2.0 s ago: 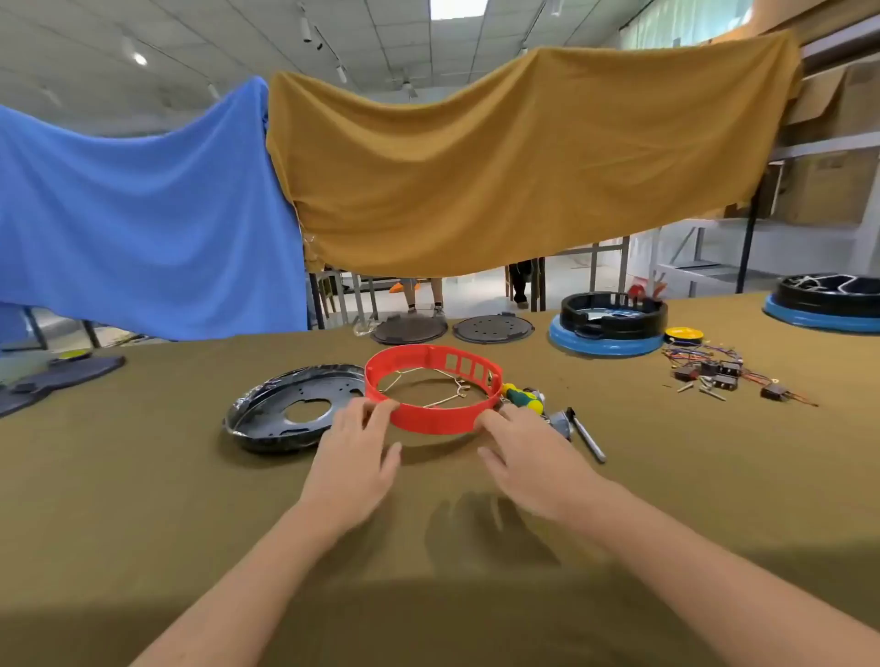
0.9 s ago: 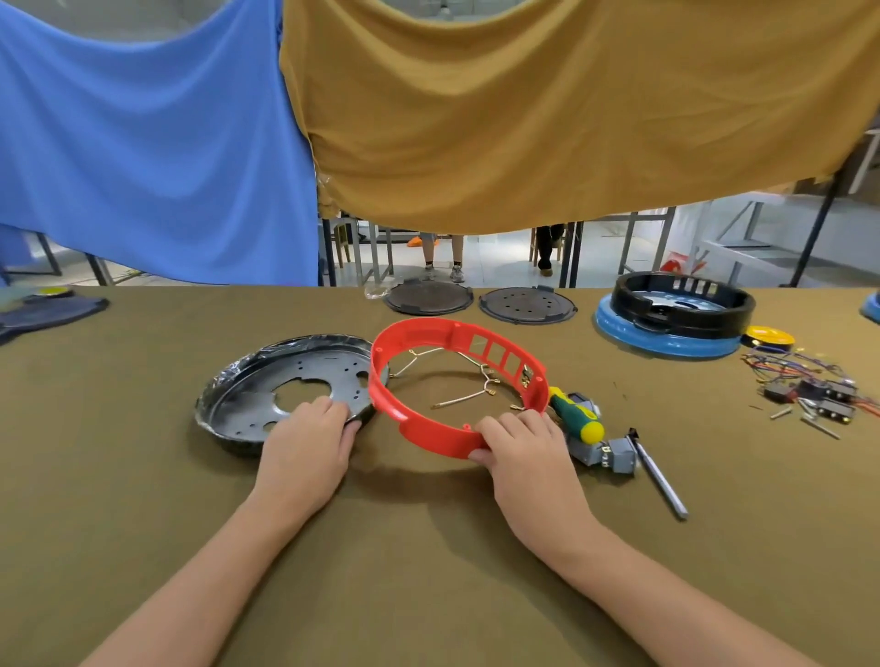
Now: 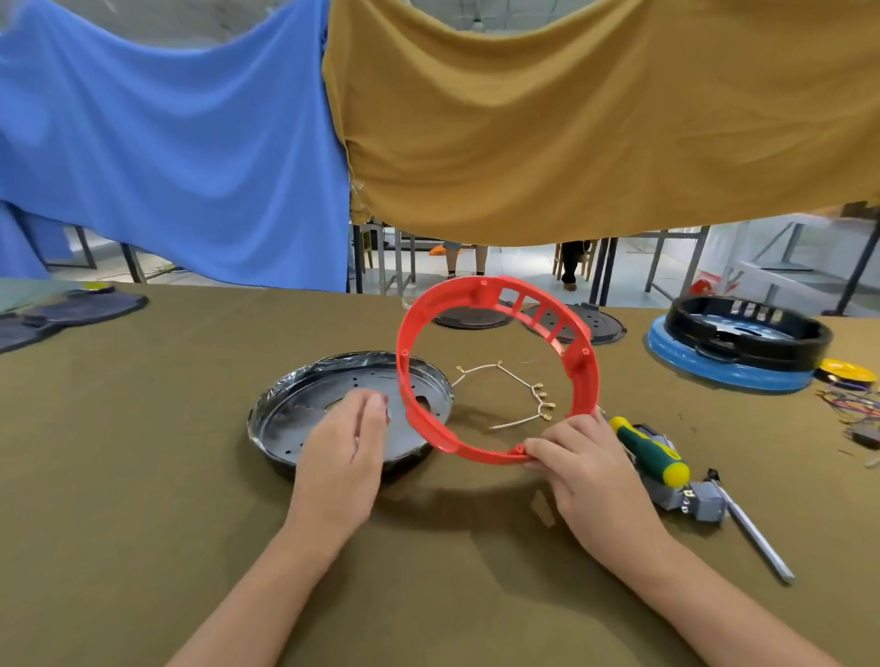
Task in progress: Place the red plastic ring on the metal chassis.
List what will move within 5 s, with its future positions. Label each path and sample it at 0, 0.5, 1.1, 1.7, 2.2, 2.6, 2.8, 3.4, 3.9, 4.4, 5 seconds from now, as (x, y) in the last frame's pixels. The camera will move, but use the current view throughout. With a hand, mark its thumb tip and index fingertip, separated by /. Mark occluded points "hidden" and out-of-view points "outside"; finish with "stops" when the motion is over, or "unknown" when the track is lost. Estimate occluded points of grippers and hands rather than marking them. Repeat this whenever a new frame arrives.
red plastic ring: (498, 370) (479, 377) (528, 331) (508, 367) (515, 342) (510, 322) (487, 351) (467, 380) (548, 329) (567, 327) (548, 307)
round metal chassis: (351, 414) (358, 408) (365, 406) (324, 369) (353, 372) (399, 406) (417, 425) (418, 425) (333, 312) (419, 450) (424, 460)
left hand: (383, 400)/(395, 416) (396, 339)/(405, 364) (285, 422)/(277, 412) (242, 402)/(225, 371) (269, 397)/(256, 364) (311, 399)/(328, 371) (328, 403)/(353, 380) (330, 383)/(350, 377) (274, 290)/(273, 242) (461, 523)/(487, 504) (412, 367)/(405, 345)
right hand: (539, 463)/(532, 450) (505, 457)/(522, 413) (587, 368)/(575, 371) (579, 382)/(566, 391) (584, 379)/(584, 364) (539, 411)/(574, 362) (519, 427)/(548, 379) (509, 441)/(518, 402) (556, 396)/(584, 368) (570, 394)/(602, 376) (606, 361)/(602, 351)

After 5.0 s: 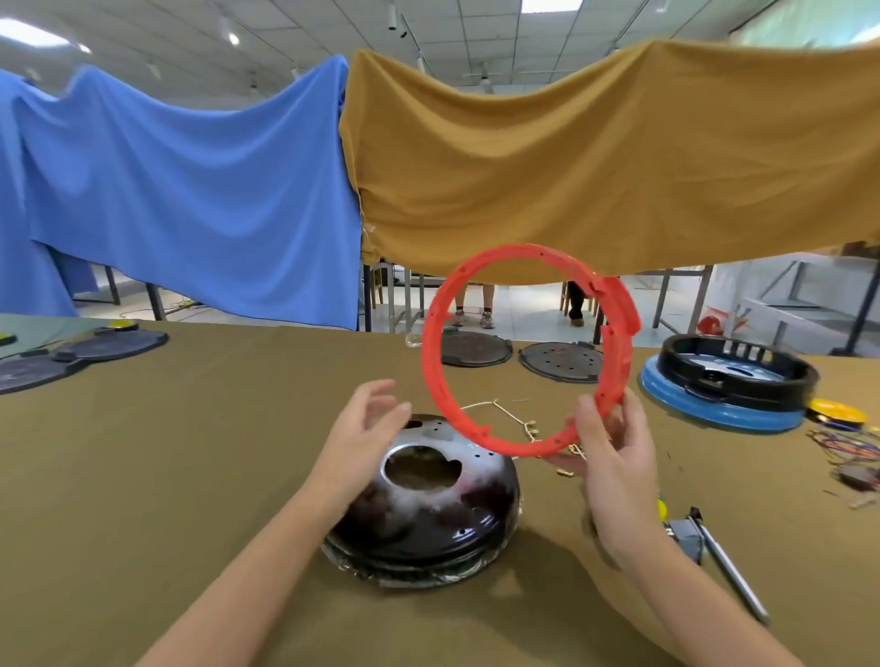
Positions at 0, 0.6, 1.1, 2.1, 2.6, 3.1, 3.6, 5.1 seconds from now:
red plastic ring: (528, 351) (421, 437) (410, 460) (414, 469) (410, 471) (417, 460) (422, 467) (405, 432)
round metal chassis: (422, 495) (422, 495) (422, 495) (422, 495) (422, 495) (417, 481) (419, 483) (407, 438)
left hand: (406, 404)/(401, 383) (343, 390)/(352, 400) (332, 409)/(344, 429) (340, 418)/(341, 431) (347, 417)/(365, 439) (341, 411)/(348, 428) (350, 415)/(342, 430) (330, 375)/(348, 362)
right hand: (579, 401)/(579, 391) (504, 443)/(497, 453) (501, 453)/(504, 470) (510, 447)/(487, 446) (507, 446)/(481, 446) (510, 447)/(482, 438) (520, 438)/(488, 447) (514, 432)/(498, 405)

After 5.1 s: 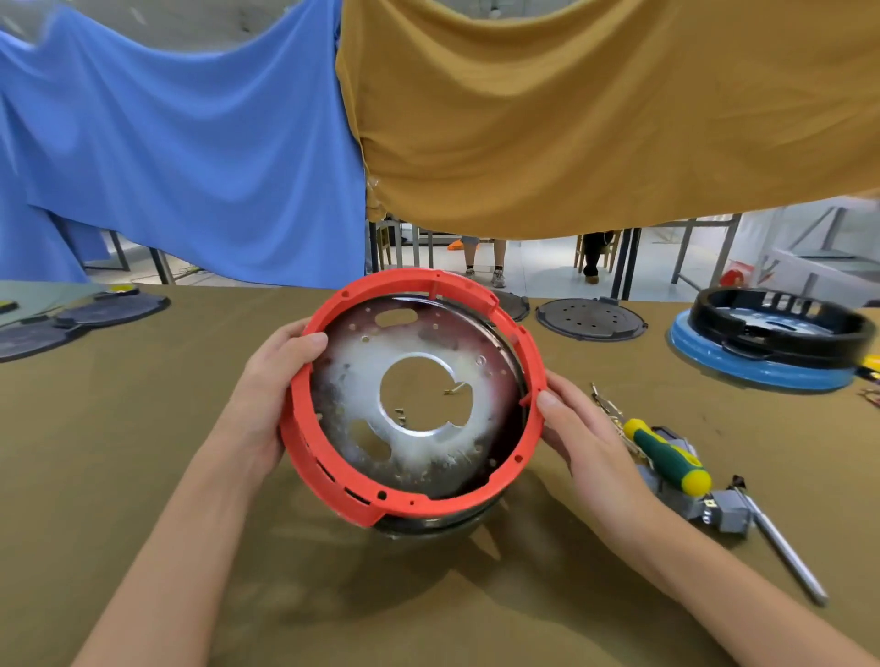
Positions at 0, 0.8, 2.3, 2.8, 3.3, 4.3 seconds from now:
red plastic ring: (415, 397) (465, 502) (471, 524) stops
round metal chassis: (418, 404) (474, 437) (455, 451) (460, 458) (457, 457) (452, 448)
left hand: (329, 336)/(349, 321) (499, 536)/(547, 513) (369, 381)/(398, 385) (380, 392)/(396, 398) (372, 405)/(358, 414) (379, 386)/(390, 401)
right hand: (538, 396)/(520, 367) (568, 378)/(531, 399) (566, 426)/(564, 414) (564, 434)/(549, 384) (579, 439)/(555, 382) (604, 400)/(592, 368)

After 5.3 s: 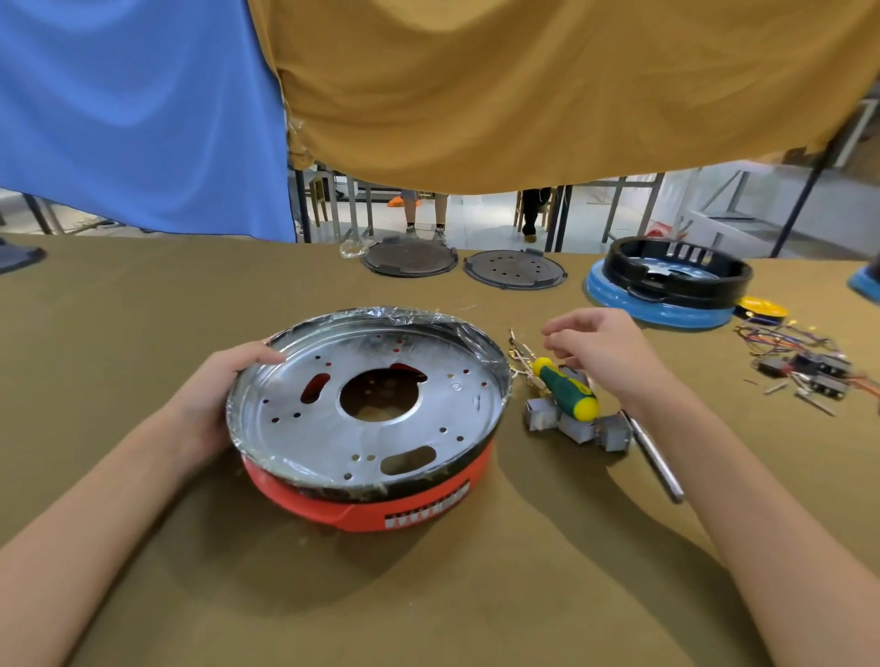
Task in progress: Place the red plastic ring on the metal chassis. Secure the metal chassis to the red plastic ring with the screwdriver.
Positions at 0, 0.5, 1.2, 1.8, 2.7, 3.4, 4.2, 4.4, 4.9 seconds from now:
round metal chassis: (371, 400) (392, 411) (392, 411) (437, 419) (423, 417) stops
green and yellow screwdriver: (555, 381) (555, 380) (513, 349) (530, 331) (533, 308) (516, 313) (512, 322) (515, 318) (536, 237)
small screw: hidden hidden hidden hidden (330, 312) (403, 320) (394, 320) (399, 324) (444, 334)
left hand: (289, 361)/(315, 364) (288, 311)/(312, 320) (299, 352)/(308, 352) (338, 364)/(355, 359) (324, 320)/(332, 310) (397, 324)/(408, 315) (392, 327)/(383, 303) (397, 330)/(386, 308) (441, 350)/(439, 330)
right hand: (551, 337)/(541, 331) (536, 374)/(543, 351) (527, 367)/(523, 338) (541, 337)/(551, 317) (548, 303)/(548, 280) (533, 347)/(530, 310) (535, 334)/(522, 318) (533, 332)/(527, 311) (552, 217)/(576, 186)

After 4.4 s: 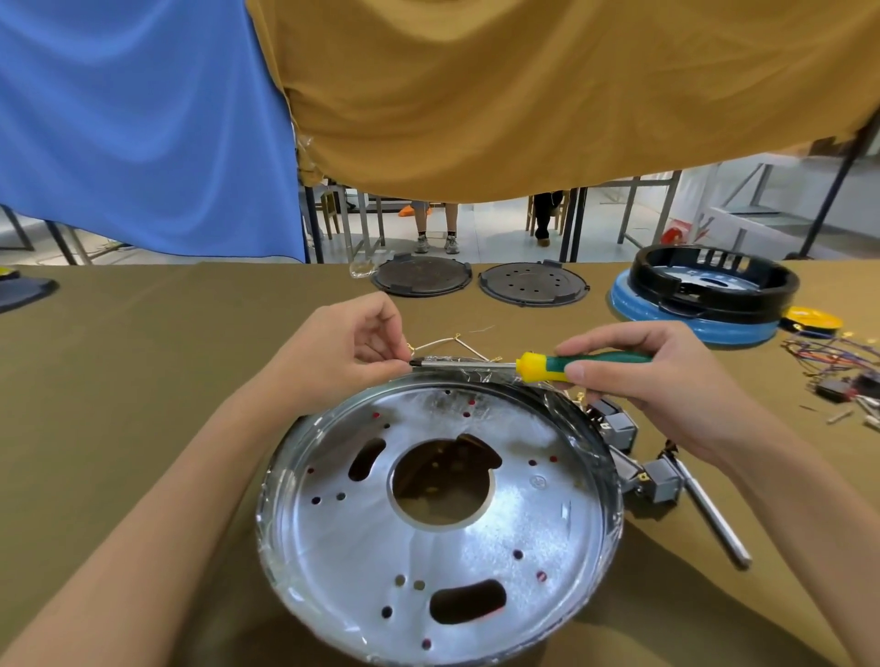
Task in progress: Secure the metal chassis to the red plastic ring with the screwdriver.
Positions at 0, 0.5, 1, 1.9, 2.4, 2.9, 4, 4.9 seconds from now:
round metal chassis: (440, 502) (440, 502) (448, 506) (443, 514) (438, 517) (436, 520) (424, 529) (406, 518)
green and yellow screwdriver: (545, 367) (567, 270) (581, 304) (605, 320) (592, 339) (605, 323) (666, 285) (640, 499)
small screw: (411, 363) (462, 377) (582, 459) (571, 477) (563, 484) (559, 489) hidden hidden
left hand: (410, 370)/(397, 347) (459, 395)/(456, 371) (581, 465)/(585, 442) (570, 481)/(576, 458) (563, 488)/(567, 466) (541, 520)/(558, 476) (550, 509)/(564, 474) (526, 585)/(536, 483)
right hand: (564, 375)/(555, 347) (579, 242)/(605, 205) (541, 257)/(535, 172) (555, 271)/(552, 178) (547, 286)/(544, 194) (577, 271)/(572, 187) (659, 237)/(697, 158) (572, 413)/(572, 366)

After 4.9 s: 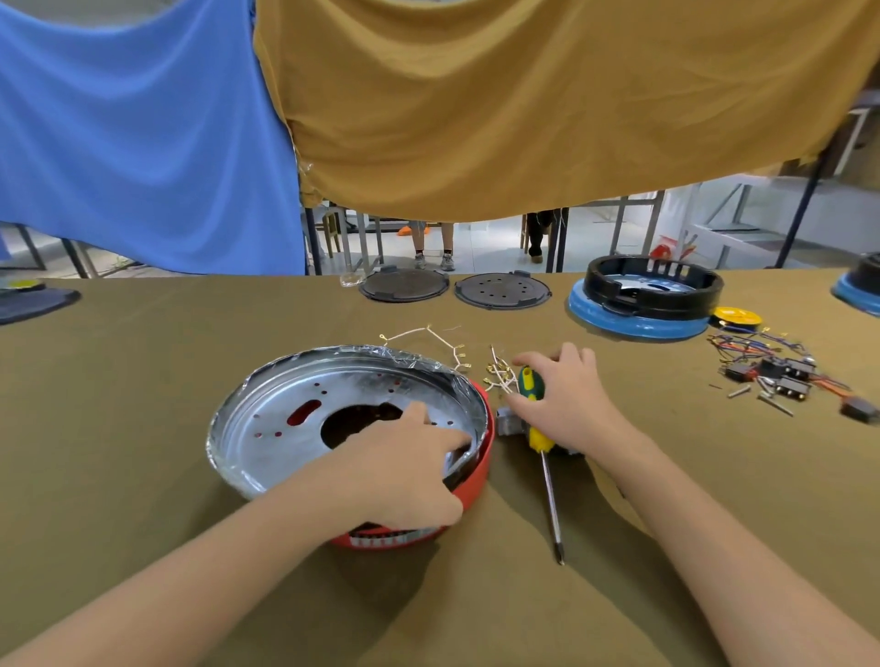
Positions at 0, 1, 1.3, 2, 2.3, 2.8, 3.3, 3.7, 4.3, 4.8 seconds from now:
round metal chassis: (352, 433) (371, 409) (372, 411) (373, 412) (370, 407) (363, 415) (362, 417) (361, 420) (360, 416) (377, 408)
green and yellow screwdriver: (540, 437) (544, 459) stops
left hand: (451, 501)/(470, 434) (425, 474)/(481, 414) (403, 495)/(471, 432) (425, 497)/(484, 431) (422, 488)/(477, 425) (437, 497)/(496, 431) (446, 494)/(494, 428) (445, 497)/(490, 424) (424, 482)/(483, 420) (423, 479)/(478, 413)
right hand: (508, 386)/(512, 350) (493, 399)/(477, 414) (500, 392)/(471, 388) (503, 392)/(470, 354) (503, 392)/(470, 353) (515, 392)/(474, 355) (507, 390)/(473, 353) (507, 391)/(472, 354) (489, 384)/(476, 344) (490, 390)/(471, 373)

